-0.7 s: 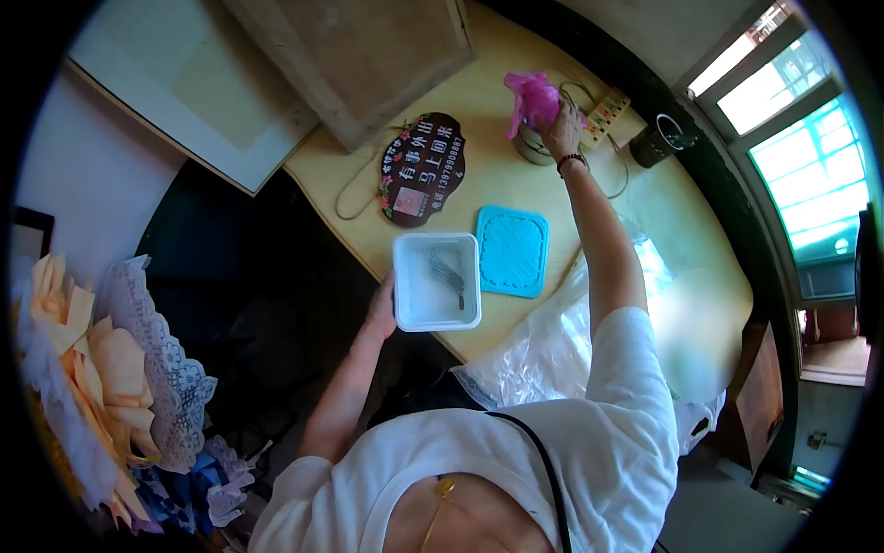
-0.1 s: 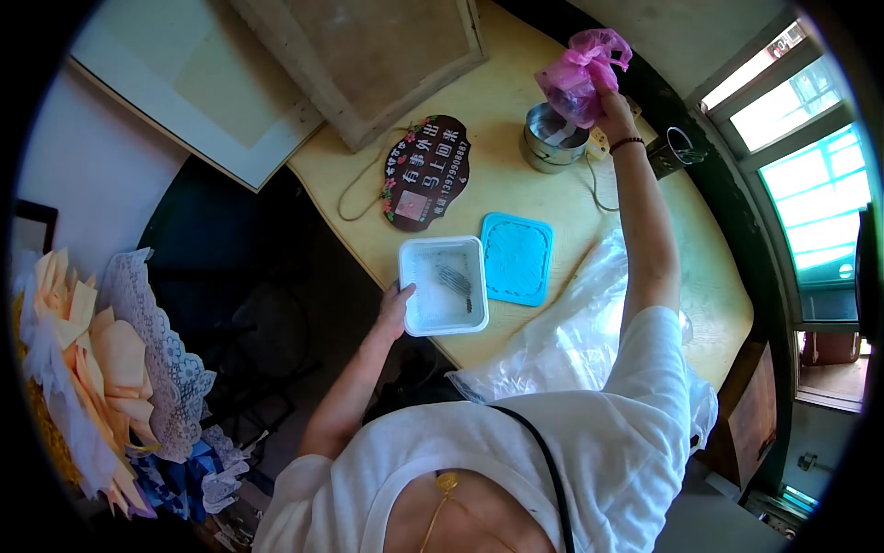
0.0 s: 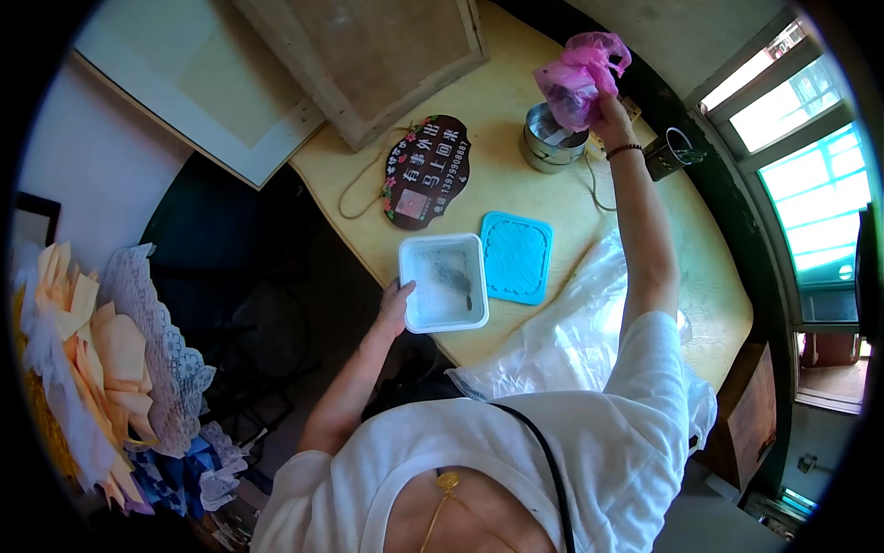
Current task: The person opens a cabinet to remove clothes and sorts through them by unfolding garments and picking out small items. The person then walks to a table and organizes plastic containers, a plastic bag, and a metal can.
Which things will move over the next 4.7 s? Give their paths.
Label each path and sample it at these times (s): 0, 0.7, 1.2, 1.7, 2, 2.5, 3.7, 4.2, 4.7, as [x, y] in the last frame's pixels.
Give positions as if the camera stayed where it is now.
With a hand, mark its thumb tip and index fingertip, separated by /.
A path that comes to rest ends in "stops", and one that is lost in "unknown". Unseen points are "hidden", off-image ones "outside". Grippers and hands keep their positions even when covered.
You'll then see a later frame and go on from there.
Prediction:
pink plastic bag: [579, 83] [503, 167] [453, 282] [452, 282] [427, 261] [459, 285] [468, 292] stops
round metal can: [554, 138] [554, 138] [554, 138] [554, 138] [554, 138] [557, 139] [537, 143] [545, 174] [545, 169]
left hand: [414, 284]/[417, 276] [409, 277]/[391, 266] [462, 326]/[451, 269] [447, 286]/[435, 273] [422, 263]/[415, 252] [452, 291]/[417, 261] [459, 234]/[435, 211] [413, 279]/[406, 277] [422, 276]/[420, 276]
right hand: [594, 75]/[581, 71] [525, 151]/[500, 155] [454, 271]/[443, 270] [532, 243]/[528, 243] [528, 254]/[527, 252] [558, 163]/[566, 145] [554, 167]/[548, 157] [558, 192]/[555, 187] [555, 206]/[554, 206]

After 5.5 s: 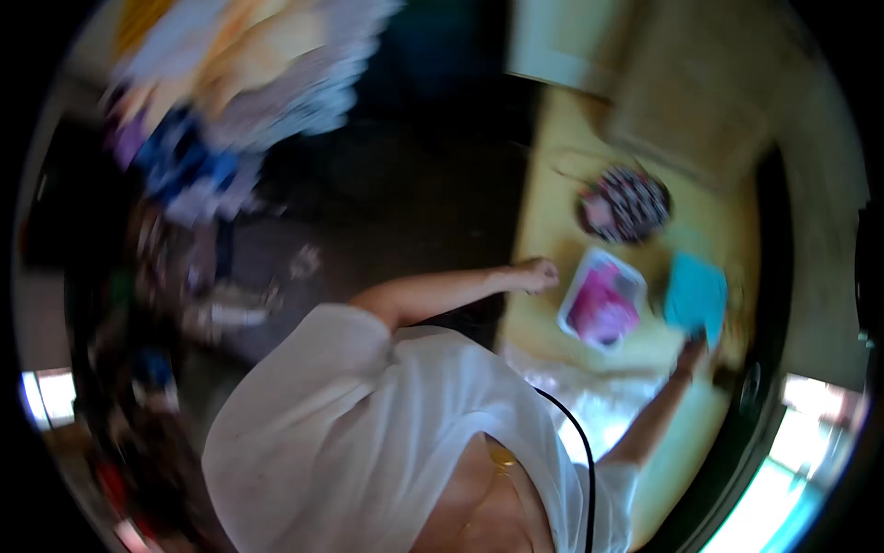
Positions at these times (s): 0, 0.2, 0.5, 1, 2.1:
left hand: [553, 281]/[551, 278] [446, 263]/[447, 267] [311, 307]/[320, 311] [271, 395]/[277, 397] [236, 411]/[240, 410]
right hand: [695, 331]/[701, 321] [701, 329]/[715, 321] [656, 262]/[673, 251] [428, 199]/[437, 186] [215, 256]/[218, 253]

